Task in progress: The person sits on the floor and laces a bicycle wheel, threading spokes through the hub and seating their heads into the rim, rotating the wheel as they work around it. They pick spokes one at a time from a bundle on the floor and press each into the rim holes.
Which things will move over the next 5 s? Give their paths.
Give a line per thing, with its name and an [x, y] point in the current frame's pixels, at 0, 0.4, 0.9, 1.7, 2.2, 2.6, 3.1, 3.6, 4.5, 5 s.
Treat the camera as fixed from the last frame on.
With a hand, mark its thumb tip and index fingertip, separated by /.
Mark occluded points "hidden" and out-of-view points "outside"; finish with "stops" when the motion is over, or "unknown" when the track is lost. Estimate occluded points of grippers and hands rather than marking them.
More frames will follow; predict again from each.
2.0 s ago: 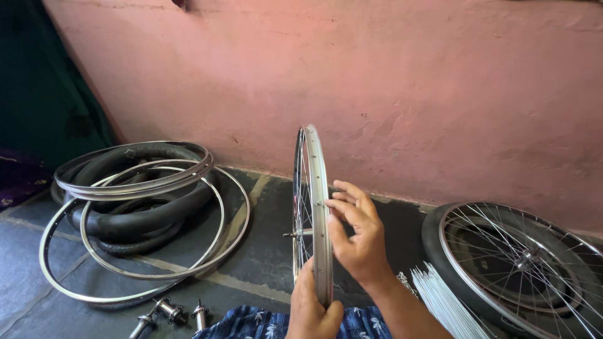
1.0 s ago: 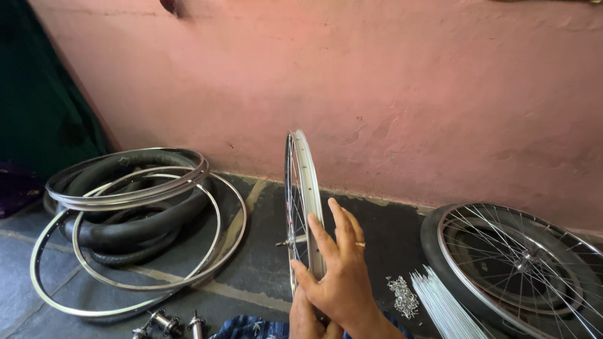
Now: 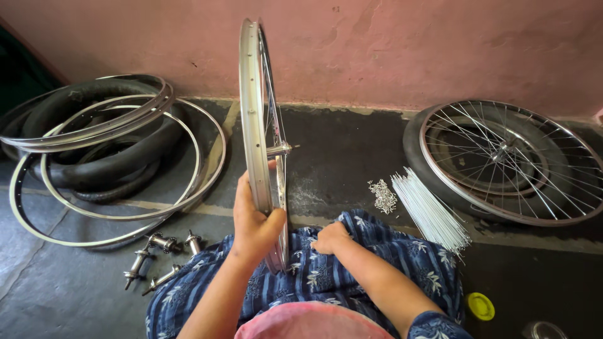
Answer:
partly laced silver bicycle wheel: [268, 151] [269, 150] [263, 147] [264, 147] [262, 145] [263, 145] [256, 141] [271, 136] [256, 130] [254, 135]
left hand: [275, 207]/[266, 163] [271, 192]/[262, 151] [265, 179]/[256, 136] [254, 194]/[246, 149] [253, 191]/[247, 145] [252, 191]/[244, 145] [217, 194]/[209, 142] [217, 121]/[210, 74] [192, 105]/[185, 55] [169, 113]/[163, 60]
right hand: [308, 246]/[326, 242] [313, 247]/[330, 244] [337, 270]/[353, 275] [267, 271]/[272, 272] [276, 261]/[299, 261] [281, 272]/[300, 271] [295, 265]/[301, 261] [414, 228]/[424, 221] [427, 223]/[430, 222] [361, 187]/[350, 173]

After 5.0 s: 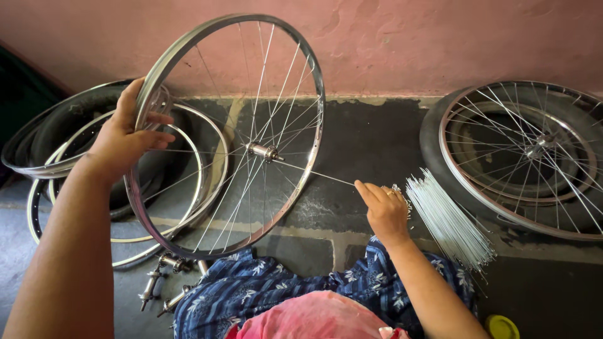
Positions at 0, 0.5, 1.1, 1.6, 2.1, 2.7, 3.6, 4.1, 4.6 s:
partly laced silver bicycle wheel: [253, 148] [254, 149] [257, 152] [265, 156] [266, 158] [277, 159] [271, 167] stops
thin silver spoke: [318, 173] [318, 170] [323, 165] [270, 157] [247, 165] [242, 178] [233, 188] [235, 192] [245, 191]
left hand: [159, 137]/[145, 80] [166, 141]/[156, 80] [185, 158]/[170, 96] [208, 164]/[189, 105] [225, 187]/[217, 143] [184, 166]/[194, 141] [198, 189]/[198, 184] [196, 206]/[189, 204] [187, 223]/[192, 214]
right hand: [371, 196]/[359, 181] [362, 190]/[350, 176] [363, 174]/[355, 166] [326, 165]/[317, 157] [286, 164]/[286, 153] [296, 166]/[297, 160] [290, 173]/[293, 166] stops

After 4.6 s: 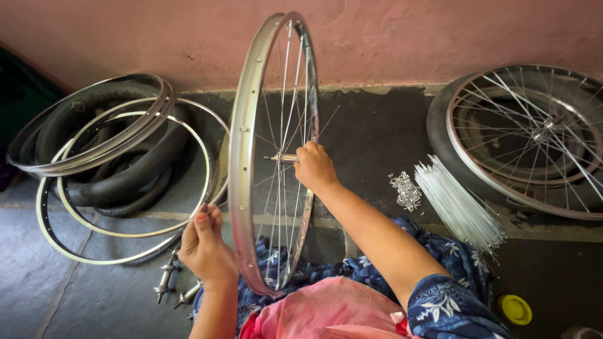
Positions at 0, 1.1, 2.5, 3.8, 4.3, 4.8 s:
partly laced silver bicycle wheel: [281, 157] [274, 157] [283, 147] [283, 146] [305, 152] [297, 166]
left hand: [201, 215]/[204, 206] [235, 200]/[228, 200] [234, 201]/[235, 181] [253, 203]/[250, 189] [351, 201]/[344, 189] [346, 226]/[349, 218]
right hand: [297, 161]/[300, 157] [294, 164]/[298, 161] [377, 197]/[376, 184] [403, 197]/[402, 191] [349, 283]/[351, 275] [361, 292]/[362, 285]

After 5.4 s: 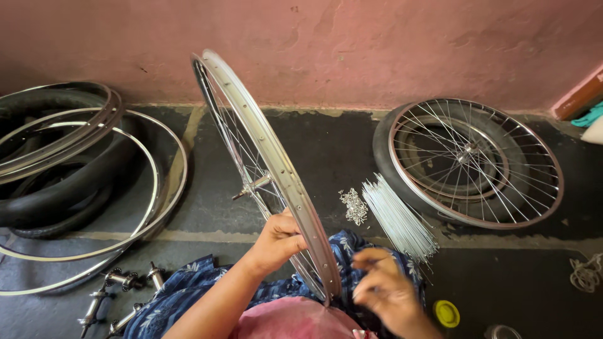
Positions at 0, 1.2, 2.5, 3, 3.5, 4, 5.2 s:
right hand: [358, 297]/[360, 291] [326, 245]/[324, 236] [337, 260]/[345, 245] [338, 273]/[350, 259] [331, 254]/[325, 243] [317, 251]/[320, 241] [340, 285]/[352, 250]

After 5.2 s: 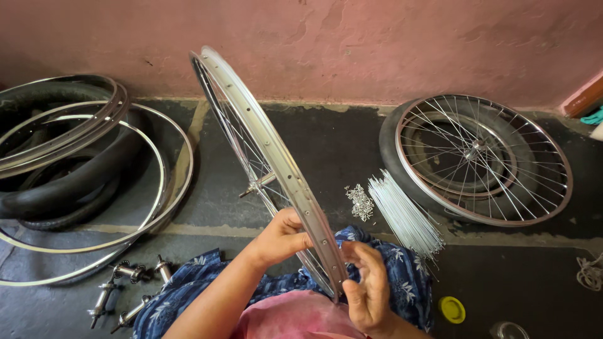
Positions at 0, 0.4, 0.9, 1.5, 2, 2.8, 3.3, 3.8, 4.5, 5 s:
partly laced silver bicycle wheel: [267, 179] [267, 179] [267, 180] [268, 179] [258, 169] [232, 171] [263, 164] [270, 154] [261, 154] [256, 158]
left hand: [315, 238]/[325, 234] [317, 238]/[325, 237] [315, 237]/[324, 236] [315, 234]/[325, 236] [270, 219]/[268, 196] [202, 222]/[171, 181] [228, 269]/[212, 237] [214, 239]/[201, 201] [185, 251]/[180, 205] [177, 264]/[169, 224]
right hand: [347, 280]/[359, 246] [341, 279]/[351, 242] [342, 284]/[347, 243] [338, 288]/[345, 243] [294, 279]/[290, 253] [228, 314]/[218, 297] [246, 286]/[247, 282] [273, 253]/[262, 247] [412, 229]/[413, 228] [390, 205]/[388, 198]

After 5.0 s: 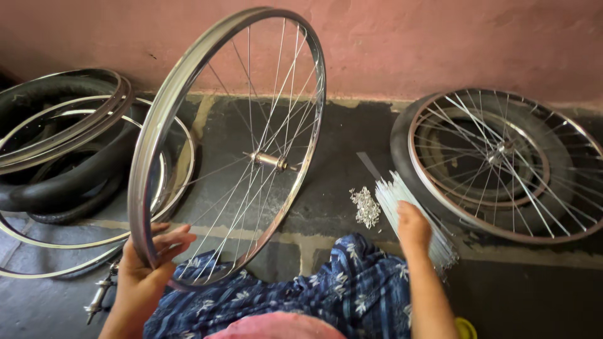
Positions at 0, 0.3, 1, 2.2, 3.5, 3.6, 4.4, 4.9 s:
partly laced silver bicycle wheel: [255, 157] [251, 159] [251, 157] [250, 160] [259, 171] [260, 171] [247, 168] [237, 178]
thin silver spoke: [379, 178] [330, 161] [313, 161] [313, 171] [241, 174] [243, 176] [188, 193] [204, 193]
left hand: [170, 266]/[163, 225] [167, 270]/[159, 230] [163, 270]/[154, 231] [169, 280]/[161, 240] [227, 176]/[231, 171] [206, 183]/[216, 175] [156, 205]/[141, 203] [177, 201]/[179, 190]
right hand: [401, 209]/[399, 201] [357, 179]/[353, 173] [350, 189]/[348, 181] [349, 183]/[342, 178] [277, 179]/[283, 164] [279, 181]/[285, 165] [265, 180]/[273, 165] [262, 184]/[268, 168]

